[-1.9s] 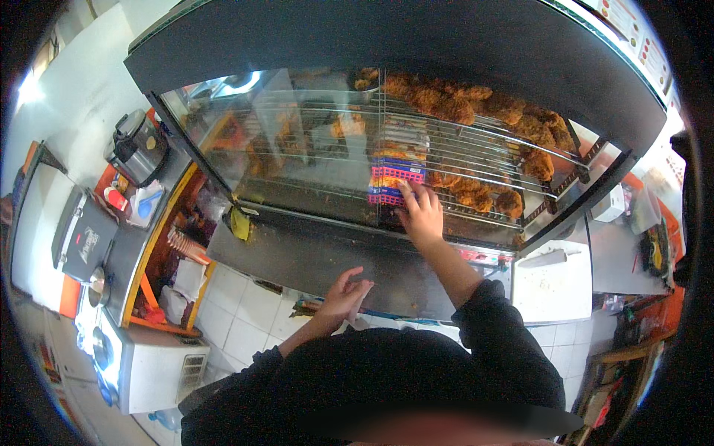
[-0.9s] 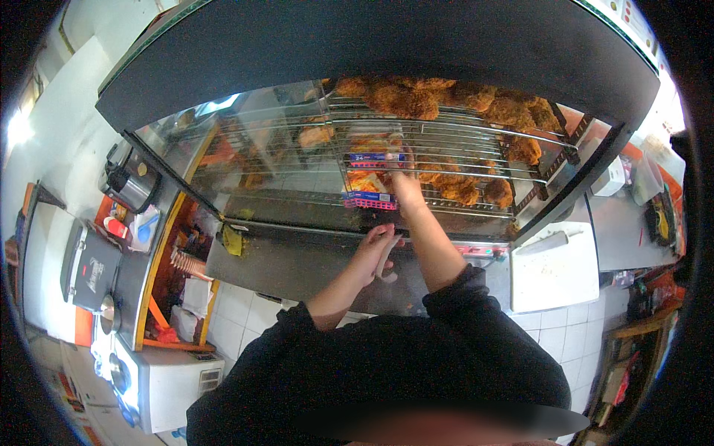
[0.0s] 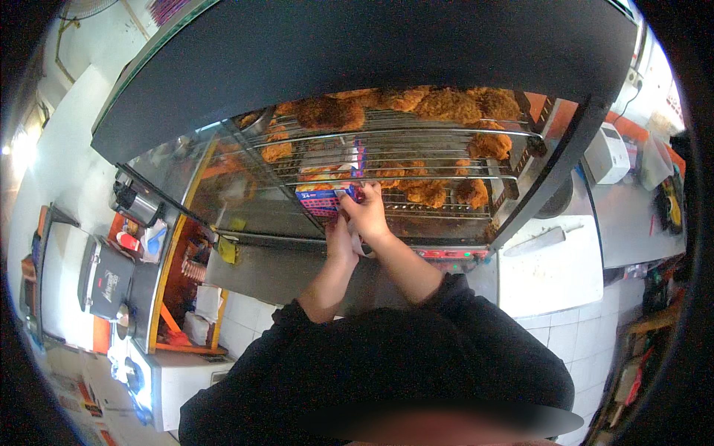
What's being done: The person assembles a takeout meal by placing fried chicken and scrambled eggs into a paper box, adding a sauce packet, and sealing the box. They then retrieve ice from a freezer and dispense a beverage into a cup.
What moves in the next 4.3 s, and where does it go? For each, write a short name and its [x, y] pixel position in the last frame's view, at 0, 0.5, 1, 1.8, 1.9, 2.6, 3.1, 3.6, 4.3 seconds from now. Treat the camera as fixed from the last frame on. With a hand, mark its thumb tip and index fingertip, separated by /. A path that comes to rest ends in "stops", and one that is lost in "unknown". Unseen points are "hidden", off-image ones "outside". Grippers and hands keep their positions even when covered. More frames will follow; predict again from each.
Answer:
white paper receipt: [359, 242] [345, 236] [353, 236] [358, 238] [361, 241] [332, 261] [455, 65] [410, 1] outside
sliding glass warmer door: [212, 181] [212, 181] [212, 181] [212, 181] [212, 181] [212, 181] [210, 187] [210, 189] [374, 169]
left hand: [342, 207]/[348, 203] [320, 207]/[344, 204] [332, 205]/[344, 210] [350, 211]/[338, 216] [353, 217]/[341, 219] [327, 251]/[294, 238] [244, 197]/[215, 194] [249, 194]/[221, 184] [389, 191]/[346, 170]
right hand: [340, 196]/[345, 185] [354, 194]/[359, 187] [354, 175]/[341, 177] [348, 181]/[348, 174] [350, 183]/[351, 175] [365, 234]/[362, 225] [495, 56]/[536, 3] outside outside

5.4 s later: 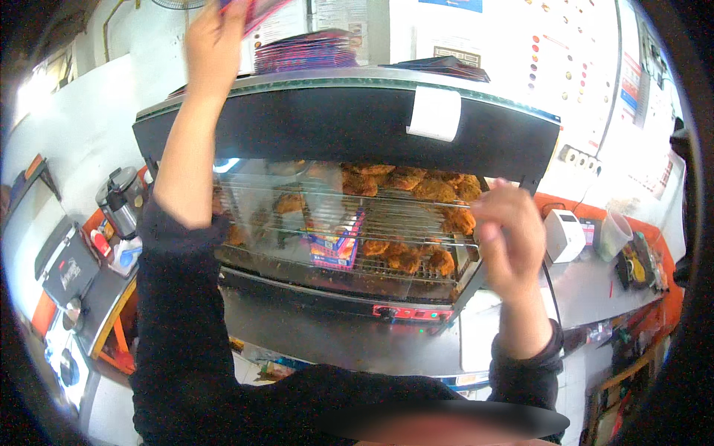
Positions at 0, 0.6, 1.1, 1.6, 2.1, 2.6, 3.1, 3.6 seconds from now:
sliding glass warmer door: [396, 229] [396, 229] [396, 229] [353, 230] [347, 231] [345, 230] [341, 230] [270, 219]
flat pink and blue paper box: [254, 11] [295, 288] [244, 37] [338, 43] [339, 40] [340, 39] hidden hidden
left hand: outside [251, 314]/[255, 304] [232, 14]/[237, 1] [335, 52]/[336, 41] [340, 55]/[340, 39] [338, 51]/[334, 23] [310, 51]/[284, 7] [247, 236]/[236, 217]
right hand: [479, 225]/[475, 208] [308, 334]/[289, 322] [411, 274]/[426, 260] [412, 267]/[411, 260] [412, 268]/[412, 261] [412, 268]/[410, 261] [405, 266]/[403, 262] [359, 260]/[354, 259]

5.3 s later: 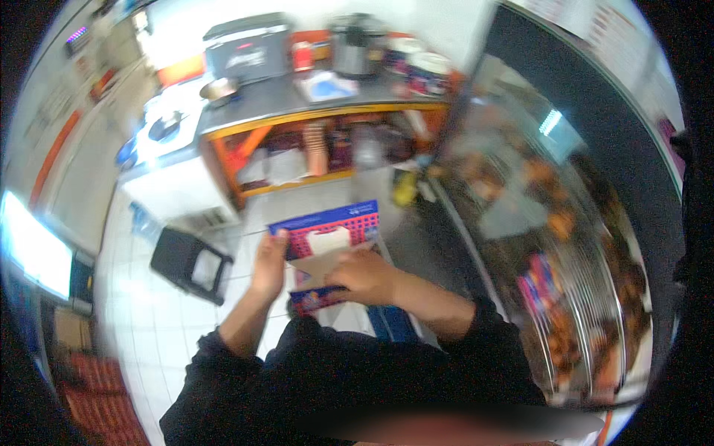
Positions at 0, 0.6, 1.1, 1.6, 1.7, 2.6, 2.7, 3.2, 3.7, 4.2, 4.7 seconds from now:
pink and blue paper takeout box: [327, 254] [275, 169] [288, 119] [267, 87] [267, 87] [267, 87] [267, 87] [267, 87] [297, 112] [348, 291] [459, 362]
grey cooler lid: [245, 29] [245, 29] [245, 29] [241, 27] [240, 24] [242, 8] [244, 14] [242, 32] stops
paper-wrapped rice ball: hidden hidden hidden hidden hidden [230, 31] [234, 27] [256, 42] [260, 105] [337, 264] [449, 353]
left hand: [290, 237]/[296, 235] [238, 169]/[244, 159] [226, 67]/[221, 58] [214, 46]/[217, 34] [215, 39]/[216, 29] [215, 13]/[215, 7] [215, 22]/[215, 14] [261, 102]/[261, 118] [275, 120]/[281, 119] [352, 257]/[367, 269] [451, 347]/[459, 339]
right hand: [332, 304]/[324, 287] [287, 153]/[293, 148] [297, 107]/[303, 106] [309, 57]/[310, 63] [278, 41]/[279, 45] [227, 28]/[231, 34] [237, 19]/[236, 29] [264, 41]/[273, 57] [253, 120]/[289, 132] [325, 264]/[359, 277] [448, 373]/[455, 377]

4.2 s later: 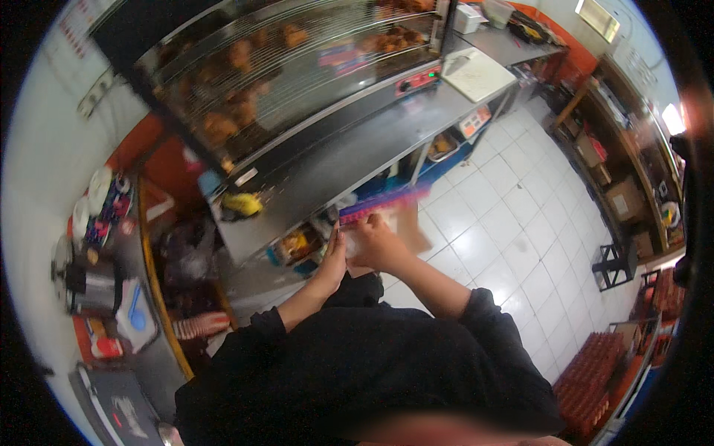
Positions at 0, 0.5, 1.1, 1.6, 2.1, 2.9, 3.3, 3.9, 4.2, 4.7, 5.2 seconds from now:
pink and blue paper takeout box: [385, 221] [412, 123] [412, 106] stops
paper-wrapped rice ball: [355, 243] [403, 135] [401, 123] stops
clear plastic glove: hidden hidden [416, 54] [455, 56] [451, 78] [449, 88] [445, 79] [431, 108] [441, 90] [435, 74] [396, 12]
left hand: [340, 233]/[344, 220] [396, 137]/[385, 133] [377, 158]/[355, 161] [466, 67]/[454, 40] [457, 56]/[457, 57] [464, 72]/[460, 64] [464, 73]/[460, 65] [436, 76]/[433, 81] [452, 78]/[448, 75] [470, 91]/[464, 91] [432, 115]/[426, 114]
right hand: [353, 260]/[356, 224] [418, 136]/[420, 130] [435, 31]/[433, 29] [478, 38]/[484, 43] [484, 48]/[482, 50] [460, 78]/[458, 82] [460, 68]/[455, 65] [446, 83]/[447, 80] [455, 64]/[456, 72] [462, 52]/[444, 57] [396, 11]/[395, 7]

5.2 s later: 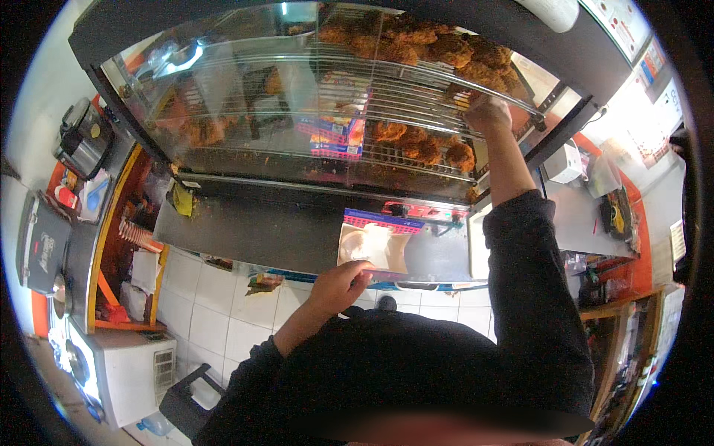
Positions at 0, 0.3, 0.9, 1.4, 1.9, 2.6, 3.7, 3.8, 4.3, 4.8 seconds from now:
white paper receipt: [551, 12] [551, 12] [551, 12] [551, 12] [551, 12] [551, 12] [551, 12] [551, 12] outside [631, 237]
sliding glass warmer door: [251, 98] [251, 98] [251, 98] [251, 98] [251, 98] [277, 96] [397, 123] [404, 116] stops
pink and blue paper takeout box: [377, 242] [377, 242] [377, 245] [375, 237] [374, 241] [386, 244] [386, 244] [386, 244] [360, 238] [385, 262]
paper-wrapped rice ball: [356, 244] [356, 244] [356, 244] [350, 242] [350, 239] [370, 244] [370, 244] [364, 244] [345, 242] [368, 269]
clear plastic glove: [482, 108] [490, 117] [492, 163] [381, 244] [378, 254] [502, 252] [480, 168] stops
fried chicken piece: [484, 114] [482, 114] [462, 164] [385, 252] [386, 251] [387, 250] [387, 250] [387, 250] [368, 245] [392, 266]
left hand: [369, 277]/[370, 268] [343, 279]/[344, 270] [347, 258]/[346, 248] [361, 257]/[359, 241] [357, 257]/[357, 239] [325, 128]/[278, 127] [449, 181]/[413, 151] [397, 197]/[374, 180] [333, 230]/[323, 233] [350, 256]/[344, 263]
right hand: [471, 109]/[476, 103] [474, 106]/[476, 107] [455, 188]/[473, 166] [376, 258]/[372, 238] [376, 265]/[378, 246] [553, 240]/[543, 239] [469, 186]/[470, 185] [504, 174]/[499, 181] [547, 6]/[538, 4] [630, 246]/[631, 218]

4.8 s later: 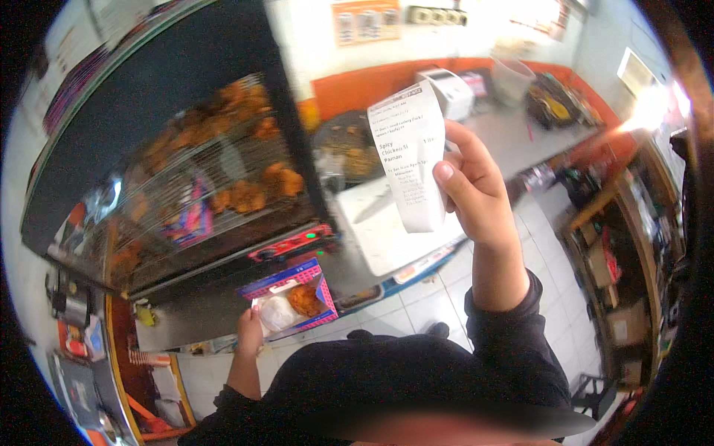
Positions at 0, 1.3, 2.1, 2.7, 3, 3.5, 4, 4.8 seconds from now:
white paper receipt: [411, 156] [514, 146] [520, 140] [520, 140] [520, 140] [520, 140] hidden hidden
pink and blue paper takeout box: [290, 300] [492, 132] [506, 119] stops
paper-wrapped rice ball: [276, 312] [489, 137] [499, 124] [499, 124] [499, 124] [499, 124] hidden hidden
fried chicken piece: [305, 299] [496, 132] [511, 119] [511, 119] [511, 119] [511, 119] hidden hidden
small green sauce packet: hidden hidden [505, 80] [526, 84] [524, 103] [531, 106] hidden hidden
left hand: [254, 308]/[258, 315] [481, 131]/[477, 139] [500, 88]/[495, 85] [531, 87]/[530, 85] [513, 118]/[507, 116] [527, 238]/[518, 237] [520, 349]/[521, 351] outside
right hand: [437, 165]/[422, 122] [518, 144]/[516, 142] [594, 106]/[592, 107] [572, 104]/[571, 106] [568, 98]/[566, 101] [537, 188]/[535, 192] [439, 268]/[438, 274] [397, 333]/[401, 326]

